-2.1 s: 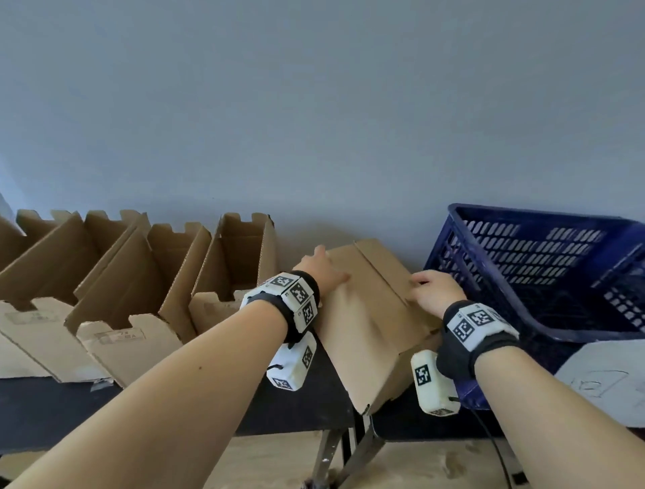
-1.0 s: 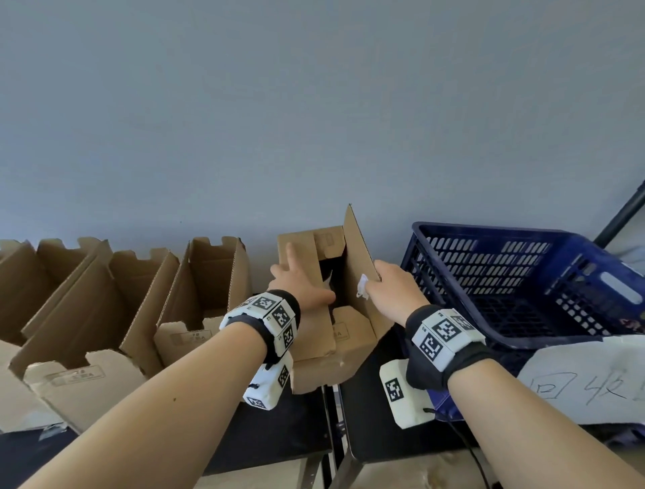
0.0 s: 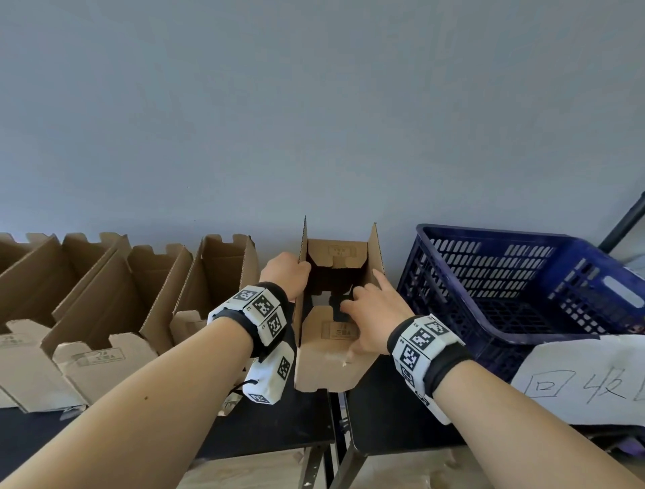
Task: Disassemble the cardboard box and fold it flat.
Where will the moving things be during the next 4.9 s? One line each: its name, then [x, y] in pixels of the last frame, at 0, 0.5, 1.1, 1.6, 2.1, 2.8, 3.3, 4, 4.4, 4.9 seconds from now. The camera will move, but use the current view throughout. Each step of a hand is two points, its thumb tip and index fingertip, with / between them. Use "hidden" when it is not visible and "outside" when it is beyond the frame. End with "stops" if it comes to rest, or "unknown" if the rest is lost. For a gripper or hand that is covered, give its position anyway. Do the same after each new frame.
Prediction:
brown cardboard box: [337, 308] [337, 292] [338, 275] [333, 314] [360, 324] [350, 339] [340, 348] [339, 363] [338, 370] [340, 371]
left hand: [301, 263]/[301, 280] [298, 266]/[303, 274] [307, 279]/[291, 255] [311, 307]/[268, 262] [302, 284]/[298, 277] [311, 342]/[316, 297] [307, 358]/[290, 326] [288, 365]/[270, 339] [308, 390]/[302, 359] [295, 361]/[268, 337]
right hand: [343, 348]/[344, 309] [336, 303]/[369, 317] [386, 313]/[391, 278] [401, 329]/[386, 289] [429, 333]/[414, 300] [422, 380]/[400, 335] [387, 380]/[395, 355] [373, 404]/[377, 388] [379, 411]/[386, 385] [398, 402]/[415, 397]

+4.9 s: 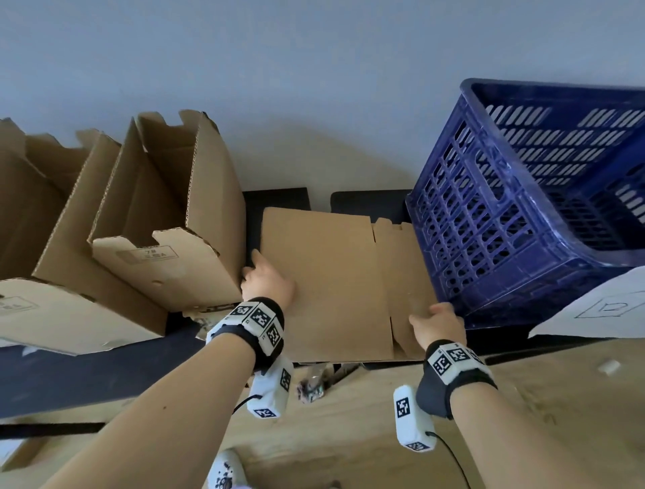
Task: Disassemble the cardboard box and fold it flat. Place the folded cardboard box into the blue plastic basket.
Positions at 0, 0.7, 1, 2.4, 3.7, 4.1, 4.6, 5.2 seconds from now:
brown cardboard box: [345, 286] [341, 219] [320, 163] [633, 139] [521, 256] [524, 256] [498, 222] [498, 222]
left hand: [288, 280]/[253, 252] [227, 175]/[222, 172] [88, 104]/[90, 100] [559, 105]/[531, 109] [510, 237]/[491, 198] [516, 230]/[492, 196] [572, 138]/[548, 109] [534, 70]/[500, 32]
right hand: [411, 317]/[432, 309] [410, 273]/[425, 268] [454, 189]/[479, 179] outside [554, 245]/[521, 206] [551, 228]/[527, 197] [618, 123]/[592, 118] [617, 40]/[580, 29]

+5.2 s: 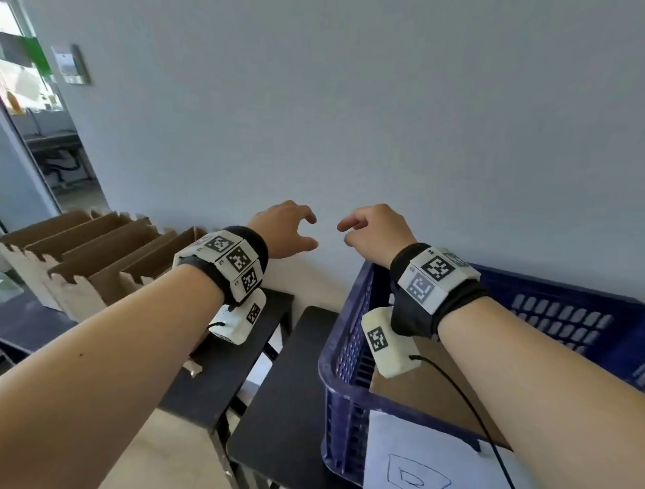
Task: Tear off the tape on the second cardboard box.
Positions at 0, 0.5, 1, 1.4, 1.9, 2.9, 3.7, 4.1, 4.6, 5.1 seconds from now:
brown cardboard box: [161, 264] [161, 264] [167, 277] [171, 269] [204, 267] [210, 287] stops
left hand: [316, 240]/[313, 219] [141, 269]/[149, 250] [156, 280]/[162, 281] [176, 254]/[177, 255] [192, 216]/[189, 219] [222, 252]/[233, 236] [227, 257]/[238, 241] stops
right hand: [350, 233]/[334, 224] [186, 277]/[175, 275] [203, 284]/[195, 281] [222, 276]/[212, 269] [247, 250]/[246, 250] [240, 266]/[236, 254] [219, 274]/[217, 271] [215, 275]/[213, 274] [214, 278]/[216, 272] [216, 280]/[220, 278]

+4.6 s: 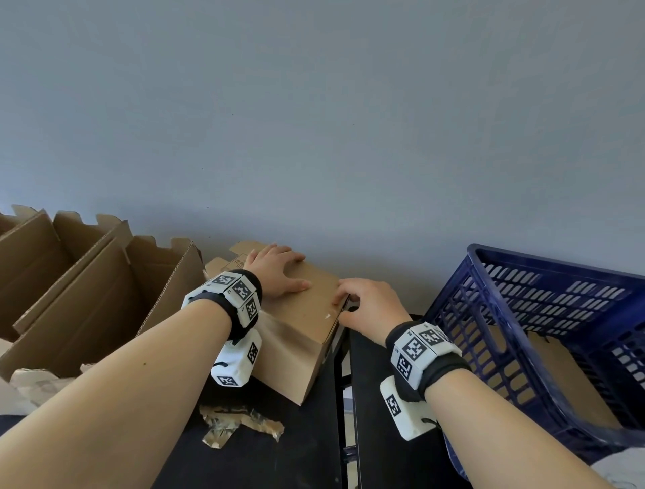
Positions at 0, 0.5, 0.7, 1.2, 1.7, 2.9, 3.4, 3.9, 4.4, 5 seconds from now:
right hand: [336, 317]/[331, 306] [335, 318]/[343, 314] [339, 315]/[328, 299] [336, 306]/[336, 305] [333, 288]/[329, 288] [335, 301]/[335, 298] [339, 297]/[338, 301] [333, 303]/[333, 299] [332, 310]/[333, 302] [331, 299]/[343, 308]

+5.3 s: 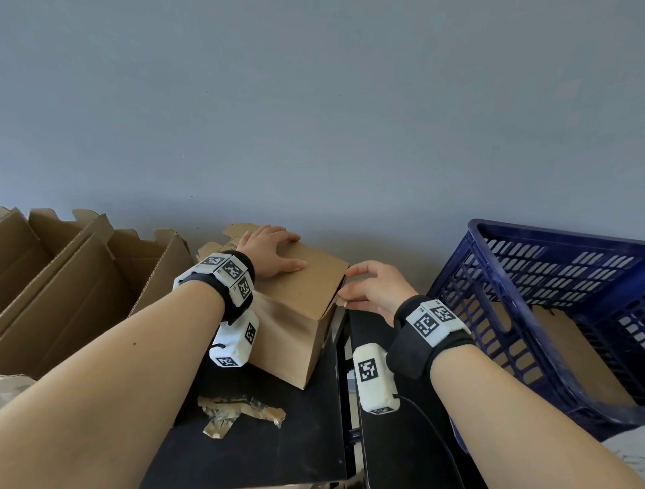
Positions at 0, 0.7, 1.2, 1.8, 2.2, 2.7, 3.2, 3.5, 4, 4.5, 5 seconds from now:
brown cardboard box: [287, 305] [301, 293] [291, 292] [306, 298] [309, 302] [315, 302] [321, 297] [322, 298] [323, 297] [315, 292] [307, 278]
strip of packing tape: [340, 299] [323, 233] [306, 237] [322, 267] [325, 269] [392, 276] [371, 263] [355, 265] [378, 268] [410, 297] [365, 230]
left hand: [307, 261]/[300, 235] [326, 244]/[333, 209] [306, 253]/[313, 224] [280, 258]/[290, 226] [323, 304]/[319, 241] [311, 305]/[311, 241] [341, 312]/[346, 249] [342, 311]/[344, 248] [335, 307]/[340, 249] [321, 295]/[336, 228] [334, 289]/[343, 199]
right hand: [341, 296]/[344, 276] [325, 221]/[331, 206] [311, 234]/[312, 216] [340, 268]/[336, 255] [336, 270]/[336, 256] [440, 268]/[442, 267] [391, 227]/[383, 247] [349, 246]/[358, 252] [381, 264]/[395, 268] [374, 256]/[381, 262] [367, 221]/[366, 219]

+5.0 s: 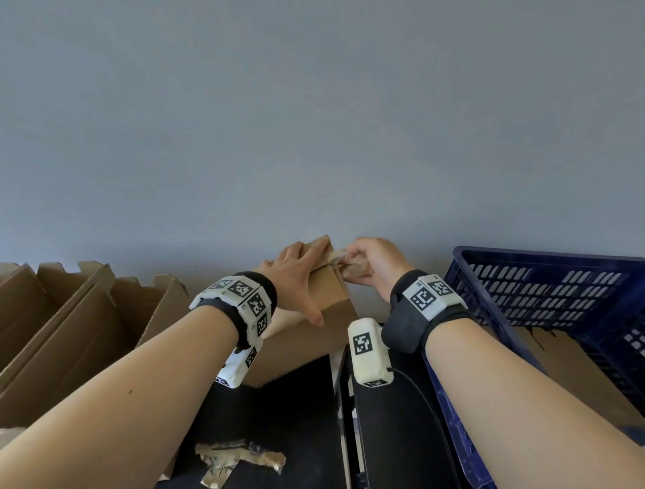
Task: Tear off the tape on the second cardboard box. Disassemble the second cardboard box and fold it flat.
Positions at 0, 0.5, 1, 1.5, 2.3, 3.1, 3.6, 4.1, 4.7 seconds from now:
brown cardboard box: [297, 315] [298, 306] [287, 293] [271, 300] [264, 301] [262, 304] [272, 318] [279, 315] [275, 322]
strip of packing tape: [348, 266] [367, 256] [335, 325] [264, 414] [238, 472] [242, 452] stops
left hand: [323, 324]/[328, 237] [308, 311]/[310, 227] [294, 292]/[263, 214] [282, 303]/[250, 230] [275, 307]/[240, 236] [274, 310]/[235, 236] [286, 287]/[240, 233] [252, 258]/[257, 248] [276, 238]/[269, 259]
right hand: [351, 256]/[349, 255] [395, 264]/[387, 268] [343, 322]/[362, 326] [271, 407]/[267, 405] [239, 442]/[234, 451] [270, 384]/[264, 392] [295, 290]/[309, 294] [295, 256]/[329, 256] [291, 278]/[331, 273]

